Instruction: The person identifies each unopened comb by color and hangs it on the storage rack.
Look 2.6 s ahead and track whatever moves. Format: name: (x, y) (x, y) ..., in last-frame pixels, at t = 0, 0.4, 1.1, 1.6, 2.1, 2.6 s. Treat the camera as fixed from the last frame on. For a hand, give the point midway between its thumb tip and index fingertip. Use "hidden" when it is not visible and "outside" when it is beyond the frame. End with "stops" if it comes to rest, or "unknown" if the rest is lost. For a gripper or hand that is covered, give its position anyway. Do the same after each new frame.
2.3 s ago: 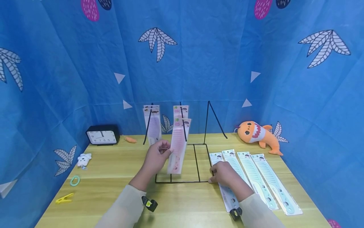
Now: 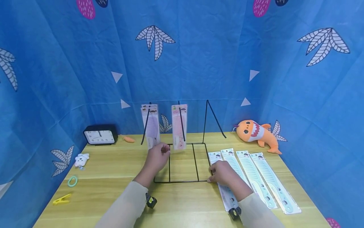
left hand: (171, 149) (162, 167) (159, 173) stops

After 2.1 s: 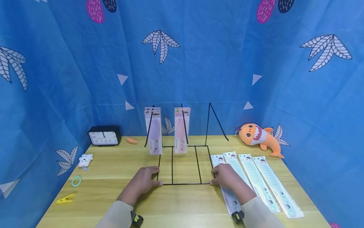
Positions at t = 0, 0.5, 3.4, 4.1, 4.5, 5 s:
packaged light blue comb: (277, 186) (277, 186) (277, 179) (247, 149) (239, 155) (233, 163)
right hand: (214, 181) (211, 177) (284, 171) (255, 154) (244, 157) (237, 163)

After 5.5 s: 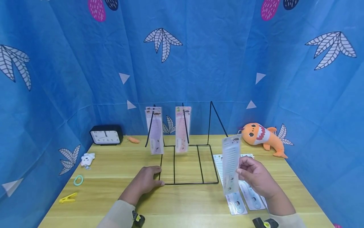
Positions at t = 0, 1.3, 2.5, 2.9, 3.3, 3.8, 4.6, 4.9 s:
packaged light blue comb: (231, 165) (219, 143) (211, 126) stops
right hand: (237, 166) (225, 145) (216, 130) (216, 129) (218, 130) (244, 148) (261, 180) (263, 181)

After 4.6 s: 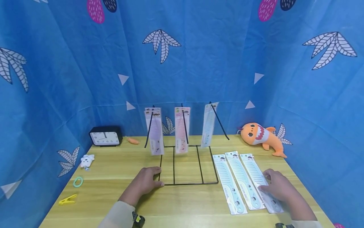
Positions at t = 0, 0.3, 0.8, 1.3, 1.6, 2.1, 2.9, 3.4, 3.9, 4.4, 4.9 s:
packaged light blue comb: (260, 182) (262, 182) (263, 181) (266, 179) (268, 173) (270, 152) (263, 146) (237, 163) (227, 165) (223, 162) (218, 153)
right hand: (260, 179) (262, 181) (268, 183) (272, 176) (275, 169) (276, 158) (262, 156) (239, 165) (234, 171) (230, 168) (225, 157)

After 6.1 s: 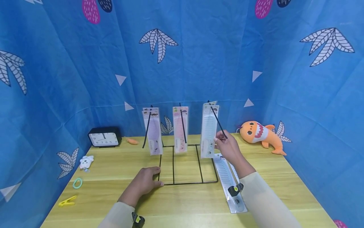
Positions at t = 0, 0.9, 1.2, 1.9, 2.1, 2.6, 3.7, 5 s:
packaged light blue comb: hidden hidden hidden hidden hidden (242, 179) (249, 177) (254, 164)
right hand: (216, 137) (215, 134) (215, 133) (215, 133) (217, 135) (233, 160) (251, 178) (259, 160)

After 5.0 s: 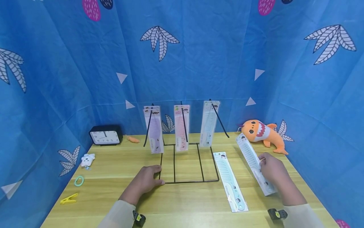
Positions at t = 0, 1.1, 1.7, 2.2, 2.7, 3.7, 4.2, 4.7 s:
packaged light blue comb: (256, 164) (243, 153) (232, 162) (227, 163) (226, 162) (221, 153) (215, 141) (211, 134)
right hand: (261, 159) (244, 156) (235, 163) (232, 167) (231, 165) (230, 157) (223, 146) (219, 140)

